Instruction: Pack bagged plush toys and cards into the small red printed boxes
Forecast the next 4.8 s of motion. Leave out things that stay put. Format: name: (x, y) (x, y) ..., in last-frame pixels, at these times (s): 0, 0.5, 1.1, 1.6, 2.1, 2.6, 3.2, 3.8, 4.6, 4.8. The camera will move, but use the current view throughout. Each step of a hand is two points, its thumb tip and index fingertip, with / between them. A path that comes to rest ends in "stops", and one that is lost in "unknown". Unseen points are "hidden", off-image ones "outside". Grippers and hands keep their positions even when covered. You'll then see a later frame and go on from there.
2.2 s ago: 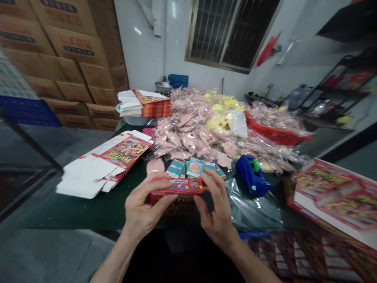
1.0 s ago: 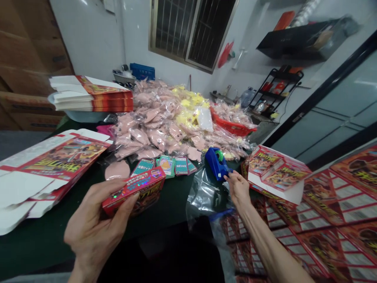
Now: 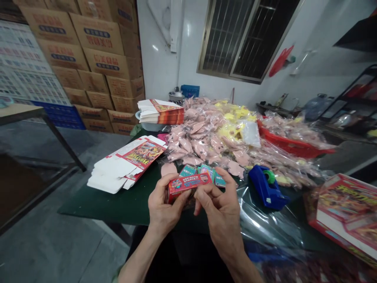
small red printed box: (190, 189) (190, 194) (192, 186) (248, 221) outside outside (355, 191) stops
small red printed box: (133, 159) (133, 159) (133, 159) (133, 159) (133, 159) (133, 159) (133, 159) (134, 159) (213, 196) (207, 187)
left hand: (187, 191)/(177, 176) (188, 194)/(186, 180) (189, 185)/(193, 178) (212, 222)/(228, 200) (341, 250)/(364, 244) (319, 232)/(335, 226) (315, 242)/(322, 232) (141, 170)/(138, 161) (208, 193)/(208, 190) (203, 190)/(198, 181)
right hand: (201, 189)/(216, 170) (194, 186)/(208, 176) (190, 194)/(200, 183) (242, 233)/(240, 202) outside outside (317, 178)/(324, 162) (144, 148)/(150, 143) (207, 169)/(206, 173) (228, 173)/(239, 163)

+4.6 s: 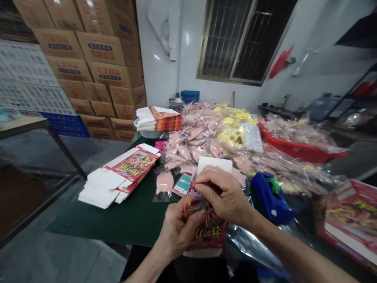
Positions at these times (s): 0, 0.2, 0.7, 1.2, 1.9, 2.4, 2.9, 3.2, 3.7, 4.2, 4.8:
small red printed box: (205, 216) (202, 202) (197, 198) (202, 198) (206, 201) (211, 202) (207, 198) (204, 197) (204, 198) (204, 198) (206, 202)
left hand: (202, 210)/(203, 206) (197, 205)/(193, 194) (190, 195)/(176, 174) (185, 179)/(179, 163) (197, 189)/(201, 184) (195, 194)/(209, 187) (200, 195)/(200, 184) (201, 193)/(191, 178) (201, 193)/(193, 180) (200, 193)/(191, 179) (201, 196)/(193, 182)
right hand: (199, 185)/(197, 190) (224, 188)/(233, 178) (219, 191)/(212, 182) (219, 187)/(219, 173) (224, 190)/(221, 185) (230, 195)/(221, 187) (240, 196)/(245, 179) (293, 199)/(294, 203) (289, 197)/(287, 200) unknown

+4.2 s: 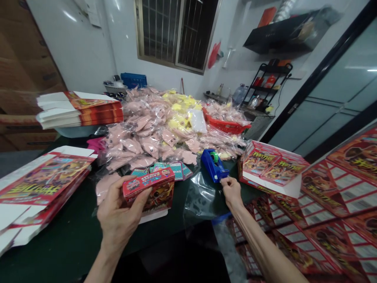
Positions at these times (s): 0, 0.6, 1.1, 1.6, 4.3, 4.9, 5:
small red printed box: (150, 193) (151, 195) (151, 195) (155, 200) (120, 215) (88, 223) (92, 223)
bagged yellow plush toy: hidden hidden hidden hidden (179, 123) (154, 193) (152, 190)
left hand: (147, 189)/(134, 177) (147, 191)/(136, 180) (149, 194)/(138, 185) (153, 202)/(144, 195) (124, 221)/(118, 225) (96, 233)/(88, 231) (99, 233)/(91, 230)

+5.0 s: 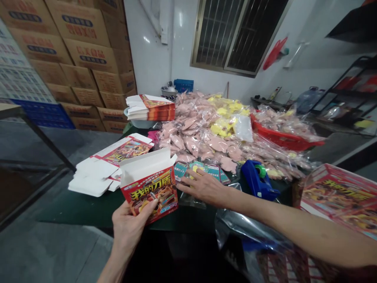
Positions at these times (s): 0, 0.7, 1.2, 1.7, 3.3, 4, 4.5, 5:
small red printed box: (151, 191) (173, 199) (185, 208) (188, 204) (135, 202) (135, 204) (134, 203) (153, 201)
bagged yellow plush toy: (193, 182) (230, 159) (193, 174) (196, 166) hidden hidden hidden hidden
printed cards: hidden hidden hidden hidden (218, 173) (198, 171) (196, 170) (210, 158)
left hand: (155, 201)/(149, 196) (172, 207)/(168, 197) (185, 223)/(182, 209) (188, 214)/(185, 201) (142, 216)/(135, 211) (139, 216)/(133, 212) (138, 215)/(132, 210) (153, 215)/(150, 208)
right hand: (191, 190)/(179, 188) (243, 145)/(249, 148) (206, 169)/(209, 174) (210, 201)/(216, 185) (225, 181)/(221, 184) (197, 176)/(199, 172) (197, 172)/(197, 177) (218, 158)/(219, 164)

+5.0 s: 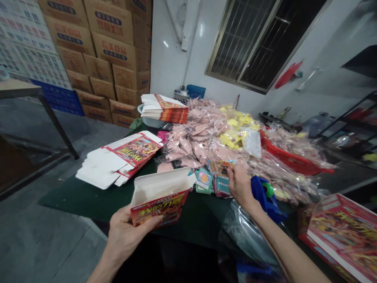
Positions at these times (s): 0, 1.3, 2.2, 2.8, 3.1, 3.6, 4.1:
small red printed box: (161, 203) (189, 206) (192, 195) (192, 196) (194, 197) (192, 197) (191, 196)
printed cards: (220, 167) (190, 201) hidden hidden hidden hidden hidden
left hand: (160, 217)/(156, 209) (185, 227)/(183, 211) (175, 184)/(181, 182) (174, 179)/(178, 183) (186, 185)/(186, 181) (182, 184)/(184, 186) (186, 188)/(195, 187)
right hand: (229, 169)/(229, 175) (192, 221)/(197, 201) (213, 194)/(210, 187) (213, 200)/(212, 187) (214, 195)/(214, 186) (213, 201)/(211, 192) (207, 199)/(210, 196)

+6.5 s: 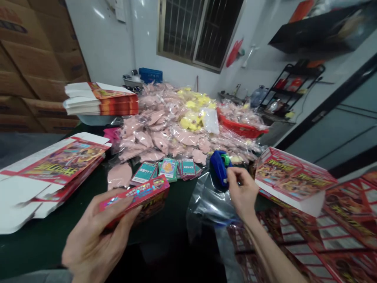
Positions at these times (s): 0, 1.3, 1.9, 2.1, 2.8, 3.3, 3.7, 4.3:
small red printed box: (135, 203) (140, 200) (141, 202) (141, 202) (142, 202) (137, 204) (249, 213) (332, 183)
left hand: (135, 206)/(133, 198) (143, 199)/(136, 194) (136, 201)/(134, 198) (137, 201)/(130, 193) (134, 206)/(147, 194) (137, 202)/(146, 188) (190, 216)/(201, 190) (260, 183)/(273, 180)
right hand: (228, 171)/(225, 172) (235, 177)/(235, 181) (213, 201)/(212, 205) (179, 204)/(192, 179) (143, 195)/(168, 175) (163, 203)/(172, 175) (265, 208)/(254, 193) outside

